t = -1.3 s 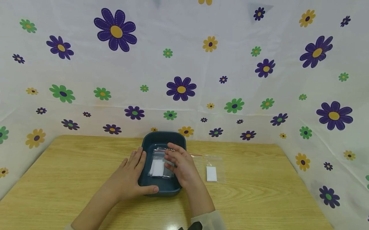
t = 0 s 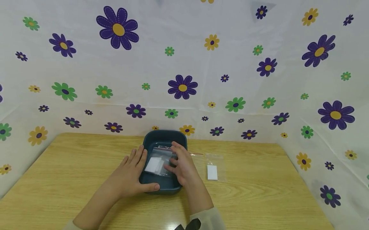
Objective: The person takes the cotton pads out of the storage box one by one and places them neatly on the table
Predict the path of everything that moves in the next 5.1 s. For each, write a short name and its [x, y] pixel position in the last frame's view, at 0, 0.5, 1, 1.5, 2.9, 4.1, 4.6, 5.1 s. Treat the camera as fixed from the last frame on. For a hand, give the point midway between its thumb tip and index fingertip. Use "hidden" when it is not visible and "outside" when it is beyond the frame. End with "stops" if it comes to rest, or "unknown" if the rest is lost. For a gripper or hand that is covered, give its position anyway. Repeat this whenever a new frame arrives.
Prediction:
clear zip bag with white cotton pad: [159, 162] [158, 162] [155, 162] [156, 163] [178, 157] [218, 156] [230, 155] [233, 157]
right hand: [166, 143] [164, 144] [157, 148] [158, 149] [178, 146] [217, 146] [227, 145] [230, 147]

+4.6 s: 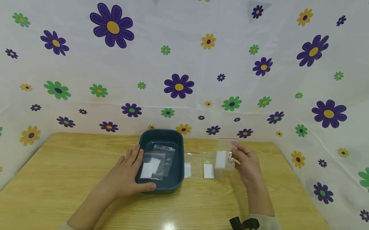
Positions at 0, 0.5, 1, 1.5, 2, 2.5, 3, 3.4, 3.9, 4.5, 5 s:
clear zip bag with white cotton pad: [226, 154] [230, 156] [232, 158] [234, 160] [234, 163] [234, 166] [232, 168] stops
right hand: [223, 144] [227, 146] [228, 148] [230, 149] [231, 152] [230, 154] [230, 155] [231, 156] stops

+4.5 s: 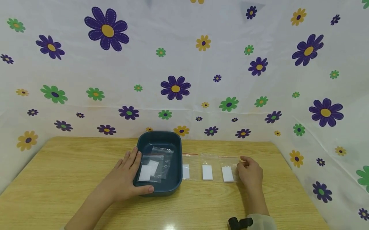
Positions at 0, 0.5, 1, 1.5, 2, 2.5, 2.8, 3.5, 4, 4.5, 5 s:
right hand: [232, 157] [232, 157] [233, 157] [233, 158] [231, 155] [205, 143] [188, 138] [179, 140] [170, 143] [164, 144] [163, 144]

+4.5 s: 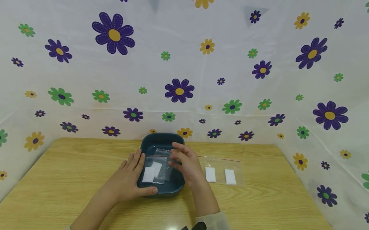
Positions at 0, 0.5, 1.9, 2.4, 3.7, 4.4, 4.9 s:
clear zip bag with white cotton pad: [155, 170] [155, 170] [154, 170] [153, 169] [155, 164] [163, 160] [165, 159]
right hand: [168, 145] [167, 145] [163, 150] [160, 150] [154, 152] [162, 148] [165, 147]

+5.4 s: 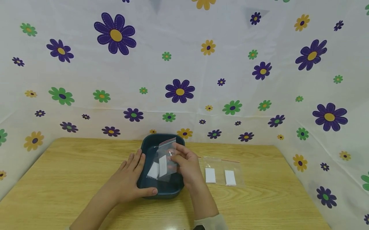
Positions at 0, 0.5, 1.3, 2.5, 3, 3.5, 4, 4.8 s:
clear zip bag with white cotton pad: [167, 158] [165, 157] [184, 162] [212, 158] [230, 155] [240, 156] [245, 159] [251, 165]
right hand: [167, 147] [166, 146] [183, 151] [209, 149] [227, 146] [236, 147] [241, 149] [247, 154]

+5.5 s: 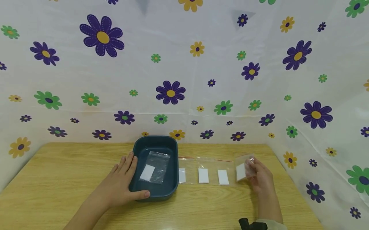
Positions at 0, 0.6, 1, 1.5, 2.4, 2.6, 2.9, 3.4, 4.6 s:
right hand: [241, 157] [242, 159] [243, 161] [247, 163] [249, 163] [248, 162] [243, 156] [222, 146] [172, 145]

